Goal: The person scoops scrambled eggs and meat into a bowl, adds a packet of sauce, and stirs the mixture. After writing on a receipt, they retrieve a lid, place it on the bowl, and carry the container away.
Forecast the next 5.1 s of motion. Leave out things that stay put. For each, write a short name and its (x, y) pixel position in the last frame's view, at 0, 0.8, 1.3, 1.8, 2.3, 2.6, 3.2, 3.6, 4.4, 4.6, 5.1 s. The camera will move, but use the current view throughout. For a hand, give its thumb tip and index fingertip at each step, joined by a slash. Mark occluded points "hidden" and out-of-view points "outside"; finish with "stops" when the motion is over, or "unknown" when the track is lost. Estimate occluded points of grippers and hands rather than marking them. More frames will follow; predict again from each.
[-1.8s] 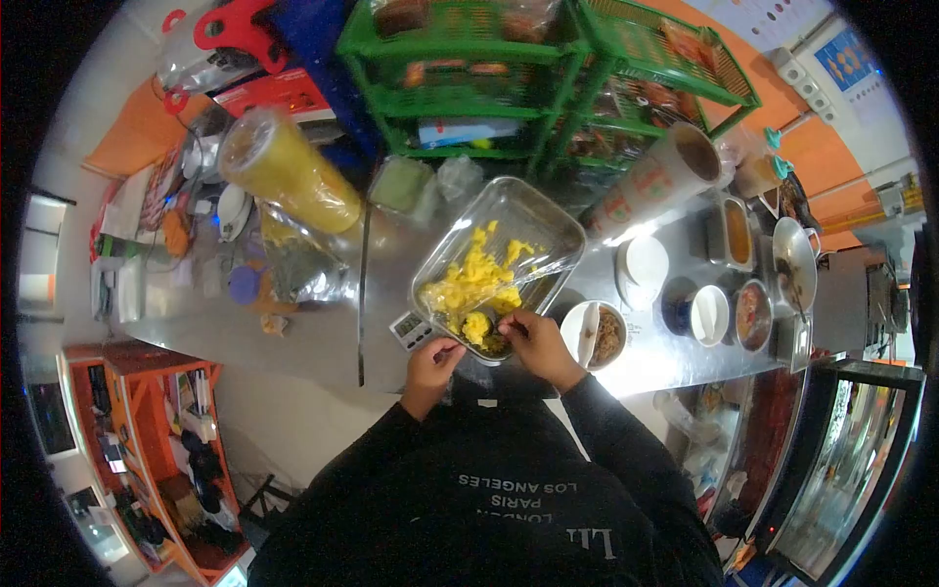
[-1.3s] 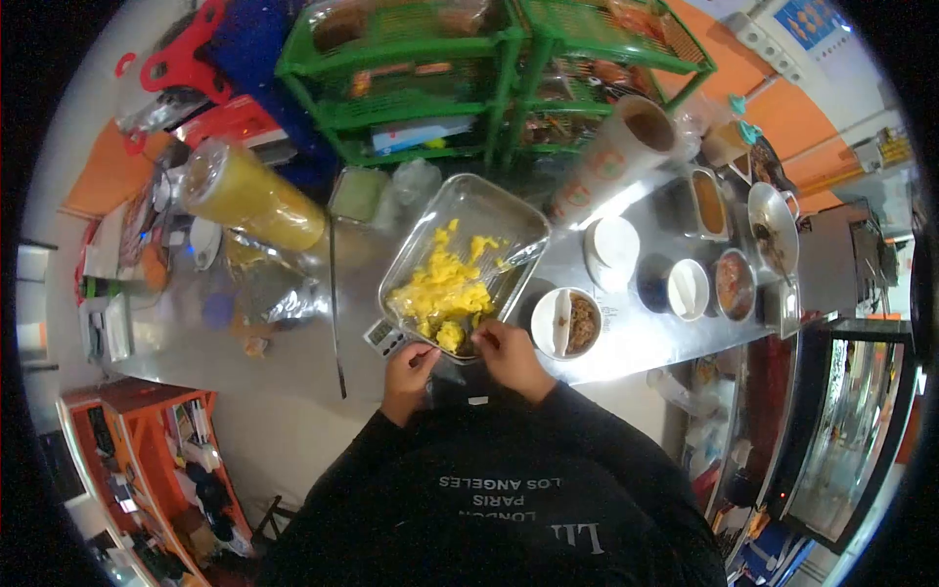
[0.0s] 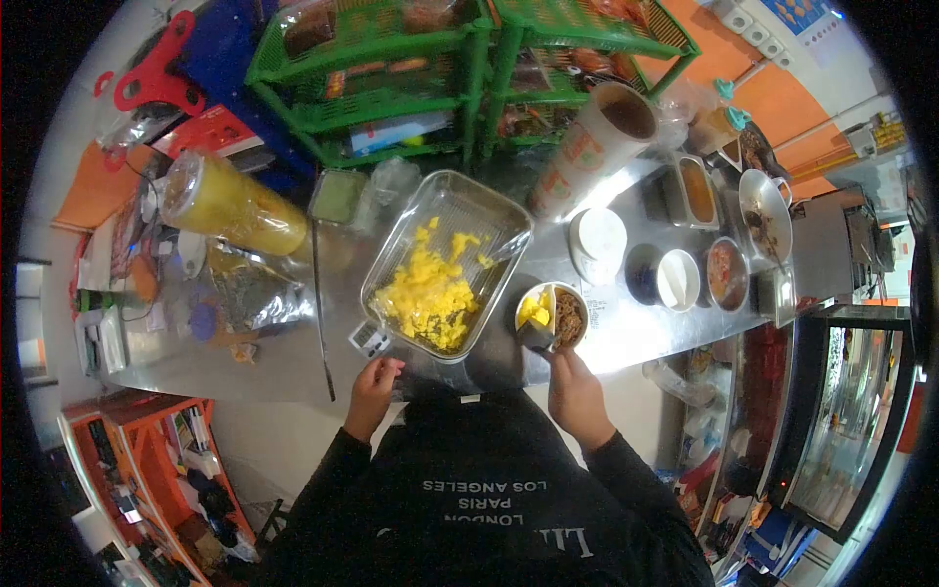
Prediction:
small metal scoop: (534, 333) (528, 299) (444, 313) (436, 337) (455, 321) (542, 299) (562, 284) (565, 286) (503, 311) (488, 317) (451, 332)
small clear zip bag: hidden hidden hidden hidden hidden (415, 380) (422, 381) (417, 383) (452, 361) (525, 346) (653, 339)
left hand: (392, 362)/(398, 367) (372, 373)/(376, 368) (358, 372)/(360, 361) (416, 373)/(422, 360) (403, 368)/(400, 361) (400, 370)/(394, 363) (403, 371)/(398, 364) (398, 374)/(391, 368) (457, 371)/(451, 360) (502, 348)/(502, 335) (654, 350)/(658, 333)
right hand: (558, 369)/(552, 356) (544, 342)/(540, 322) (475, 342)/(470, 323) (463, 360)/(458, 348) (485, 338)/(483, 331) (561, 336)/(559, 325) (565, 329)/(569, 311) (568, 332)/(571, 311) (459, 368)/(477, 356) (542, 358)/(561, 339) (657, 342)/(664, 316)

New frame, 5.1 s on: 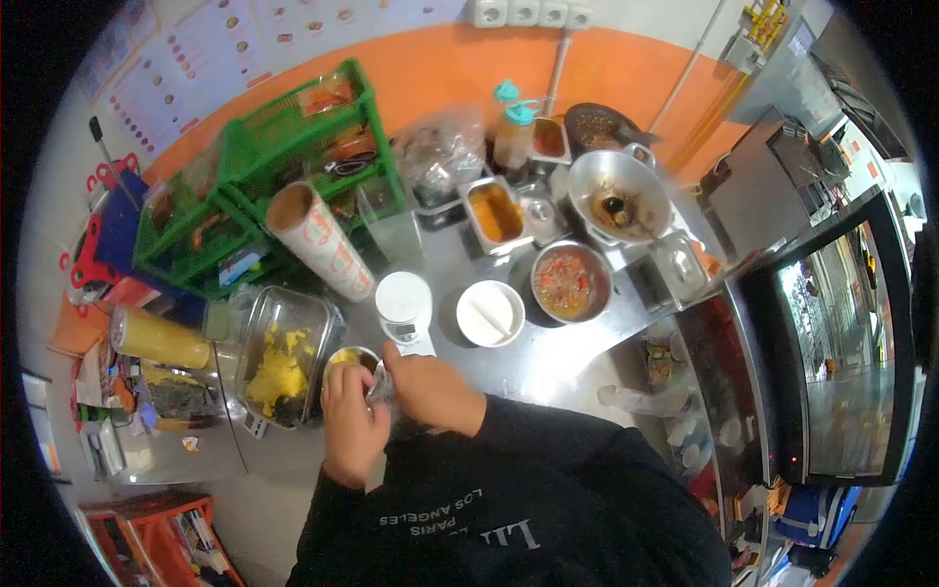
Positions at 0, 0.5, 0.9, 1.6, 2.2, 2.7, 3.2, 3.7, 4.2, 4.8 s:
small clear zip bag: (379, 386) (390, 413) (392, 422) (451, 380) (562, 341) (566, 331) (560, 335) (548, 347) (549, 334) (543, 334)
black long-handled spoon: (628, 214) (628, 214) (628, 214) (624, 209) (665, 195) (664, 183) (662, 189) (607, 271) (582, 282) (588, 282)
left hand: (381, 397)/(368, 380) (412, 414)/(386, 384) (415, 422)/(398, 404) (471, 368)/(457, 363) (571, 327)/(558, 326) (573, 318)/(563, 317) (571, 325)/(558, 321) (561, 342)/(549, 341) (561, 326)/(552, 328) (558, 327)/(547, 326)
right hand: (398, 388)/(395, 362) (399, 410)/(393, 393) (404, 427)/(398, 415) (634, 216)/(642, 210) (689, 196)/(685, 192) (697, 190)/(696, 190) (698, 190)/(696, 187) (657, 269)/(648, 260) (624, 288)/(620, 284) (632, 283)/(625, 278)

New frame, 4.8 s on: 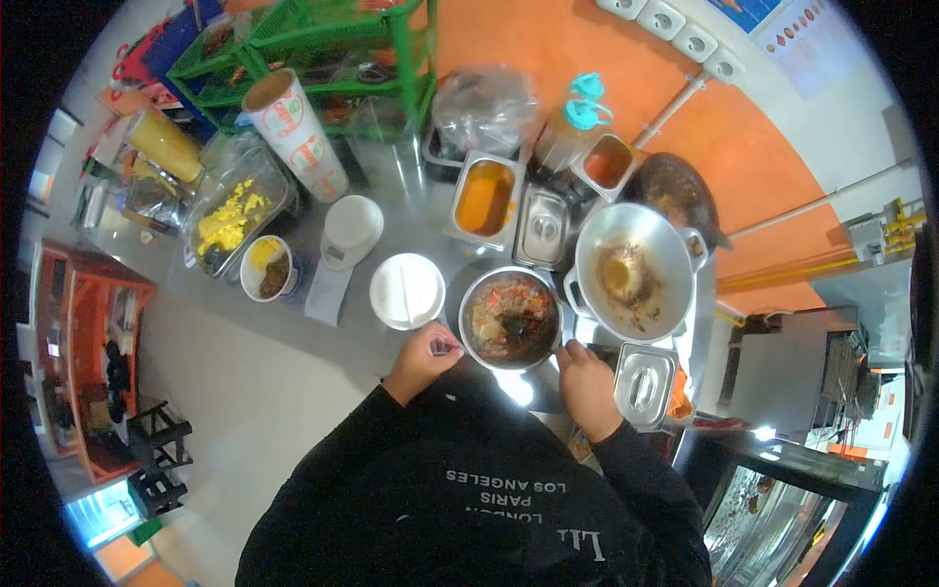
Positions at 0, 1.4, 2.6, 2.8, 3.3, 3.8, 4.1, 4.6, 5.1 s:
small clear zip bag: (442, 348) (471, 339) (547, 321) (545, 321) (522, 325) (530, 339) (553, 312) (575, 303) (568, 314)
black long-handled spoon: (528, 332) (538, 333) (591, 336) (590, 334) (588, 335) (568, 342) (558, 346) (544, 351) (544, 351)
left hand: (461, 351)/(452, 343) (493, 354)/(480, 335) (577, 337)/(564, 304) (571, 335)/(561, 302) (543, 338)/(540, 293) (552, 358)/(552, 283) (567, 320)/(554, 250) (555, 329)/(552, 283) (565, 335)/(558, 284)
right hand: (566, 368)/(564, 358) (583, 375)/(578, 365) (655, 392)/(652, 367) (656, 394)/(652, 371) (649, 383)/(646, 371) (566, 356)/(566, 338) (573, 331)/(561, 324) (600, 313)/(589, 309) (590, 323)/(585, 314)

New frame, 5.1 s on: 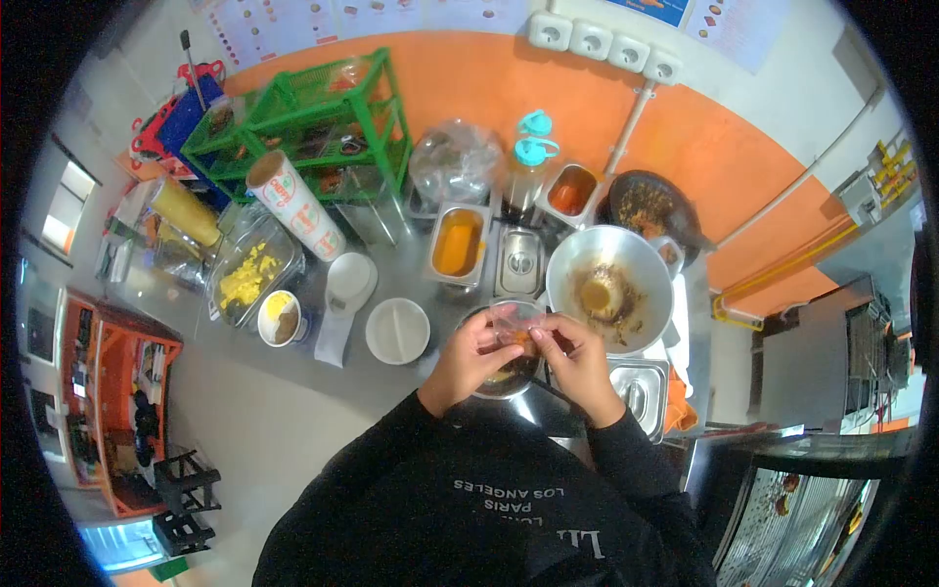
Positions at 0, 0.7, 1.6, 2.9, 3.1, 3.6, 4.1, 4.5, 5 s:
small clear zip bag: (518, 330) (531, 328) (523, 323) (299, 305) (301, 305) (303, 305) (275, 284) (243, 299) (266, 318)
left hand: (517, 349)/(511, 306) (521, 322)/(524, 312) (508, 312)/(508, 310) (273, 305)/(277, 295) (255, 315)/(256, 307) (286, 297)/(288, 295) (254, 279)/(261, 277) (228, 298)/(232, 299) (253, 314)/(255, 314)
right hand: (536, 334)/(533, 328) (547, 323)/(543, 315) (551, 309)/(551, 304) (622, 345)/(619, 342) (679, 404)/(690, 410) (691, 424)/(698, 422) (570, 483)/(570, 485) (509, 491)/(498, 494) (462, 538)/(460, 539)

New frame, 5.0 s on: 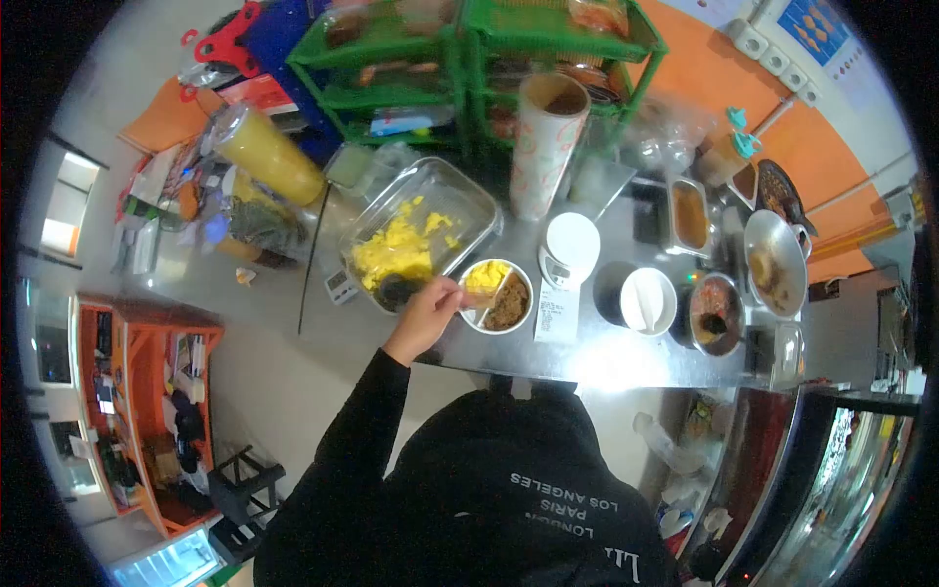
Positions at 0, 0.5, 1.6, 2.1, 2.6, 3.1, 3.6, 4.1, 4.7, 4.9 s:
small clear packet with dark contents: hidden hidden hidden hidden hidden hidden (595, 288) (482, 303) (480, 310) (475, 308)
left hand: (459, 295)/(458, 295) (463, 302)/(457, 296) (413, 473)/(407, 470) (473, 487)/(467, 486) (500, 524)/(494, 523) (486, 506)/(480, 504) (474, 335)/(464, 306) (459, 342)/(454, 311) (467, 345)/(460, 311) (471, 351)/(458, 314)
right hand: (611, 498)/(606, 499) (611, 487)/(613, 482) (721, 251)/(730, 229) (669, 86)/(669, 74) (657, 126)/(659, 124) (685, 115)/(692, 108) (595, 271)/(594, 261) (487, 311)/(480, 301) (476, 306)/(475, 294) (481, 321)/(471, 302)

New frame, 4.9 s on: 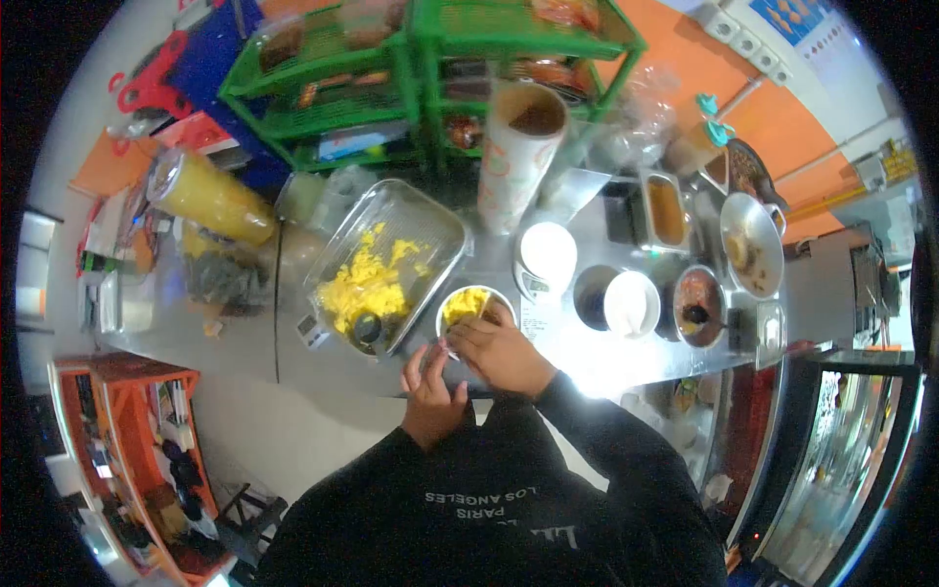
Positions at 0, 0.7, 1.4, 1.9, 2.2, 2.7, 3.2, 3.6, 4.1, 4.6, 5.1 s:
empty white divided paper bowl: (631, 304) (631, 304) (628, 301) (569, 244) (552, 233) (562, 238) stops
left hand: (460, 385)/(442, 352) (456, 392)/(448, 361) (552, 402)/(557, 384) (566, 371)/(565, 347) (541, 404)/(547, 383) (414, 452)/(413, 443) (390, 472)/(393, 462) (387, 459)/(390, 456) (401, 442)/(401, 442) (465, 406)/(460, 405) (503, 442)/(500, 438)
right hand: (467, 358)/(454, 339) (511, 363)/(511, 340) (625, 322)/(649, 276) (559, 281)/(564, 206) (531, 265)/(552, 198) (566, 315)/(570, 291) (551, 322)/(550, 299) (549, 321)/(551, 301) (601, 349)/(612, 323) (766, 336)/(769, 336) (785, 335)/(790, 331)

